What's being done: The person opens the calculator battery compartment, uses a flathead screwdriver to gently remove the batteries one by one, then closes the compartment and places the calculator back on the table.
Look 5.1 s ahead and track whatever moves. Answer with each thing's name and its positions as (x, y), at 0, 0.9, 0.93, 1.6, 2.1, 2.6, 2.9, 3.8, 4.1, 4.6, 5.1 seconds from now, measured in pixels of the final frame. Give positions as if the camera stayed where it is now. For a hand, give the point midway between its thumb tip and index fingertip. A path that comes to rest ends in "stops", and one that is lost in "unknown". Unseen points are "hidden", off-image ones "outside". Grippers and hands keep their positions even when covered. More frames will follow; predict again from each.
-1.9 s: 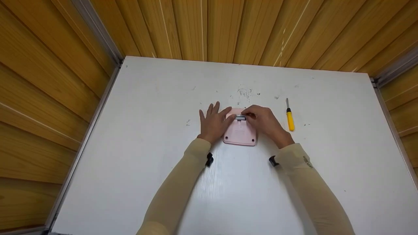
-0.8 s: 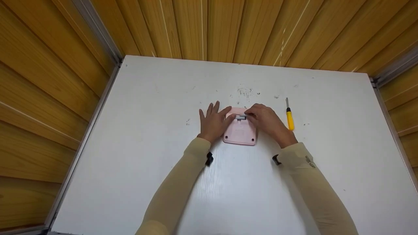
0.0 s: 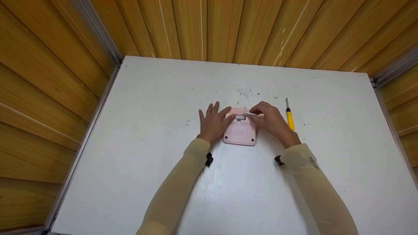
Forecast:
gray battery: (250, 114) (266, 101) stops
right hand: (252, 117) (269, 105) (269, 105) (268, 102) (268, 101) (266, 102) (266, 103) (266, 103) (266, 103) (266, 103) (269, 98)

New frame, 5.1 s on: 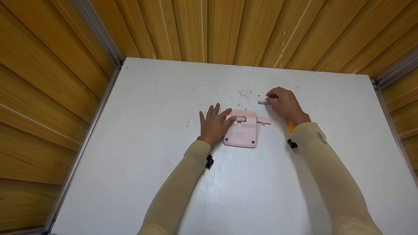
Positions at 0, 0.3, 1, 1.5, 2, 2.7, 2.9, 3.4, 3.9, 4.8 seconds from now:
right hand: (270, 100) (268, 102) (256, 108) (250, 116) (245, 121) (241, 123) (242, 123) (241, 123) (242, 122) (245, 121)

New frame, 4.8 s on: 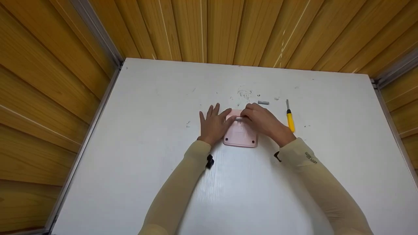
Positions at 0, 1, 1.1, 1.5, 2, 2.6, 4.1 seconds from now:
gray battery: (240, 118) (255, 107) (257, 107) (262, 105) (267, 106) (264, 108) (262, 108)
right hand: (245, 121) (259, 112) (260, 111) (266, 109) (270, 109) (268, 110) (266, 110)

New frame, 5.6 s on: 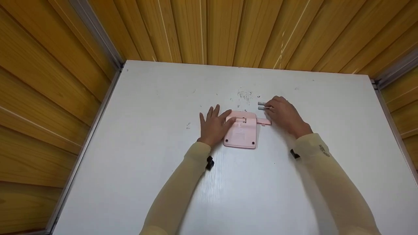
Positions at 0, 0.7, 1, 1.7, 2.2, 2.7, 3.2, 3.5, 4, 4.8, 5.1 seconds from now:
pink battery cover: (264, 121) (264, 121) (264, 121) (261, 121) (260, 122) (261, 120) (261, 120) (261, 120) (261, 116) (250, 116) (245, 115)
right hand: (269, 111) (266, 118) (264, 122) (266, 125) (266, 125) (267, 125) (267, 126) (268, 125) (268, 122) (258, 120) (253, 123)

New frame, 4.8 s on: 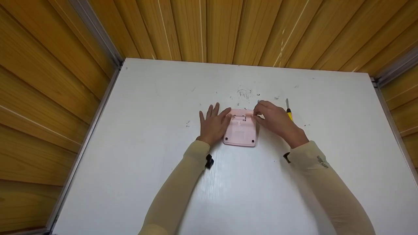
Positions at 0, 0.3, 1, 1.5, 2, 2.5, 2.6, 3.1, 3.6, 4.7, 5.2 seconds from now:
pink battery cover: (250, 114) (245, 114) (239, 115) (236, 117) stops
right hand: (258, 119) (253, 121) (246, 122) (244, 121) (242, 121) stops

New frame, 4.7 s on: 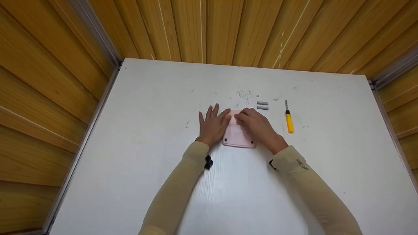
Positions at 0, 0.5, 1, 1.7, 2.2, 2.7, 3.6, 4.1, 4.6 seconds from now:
right hand: (240, 121) (240, 121) (242, 121) (256, 123) (255, 125) (255, 127) (252, 125) (251, 120) (250, 117)

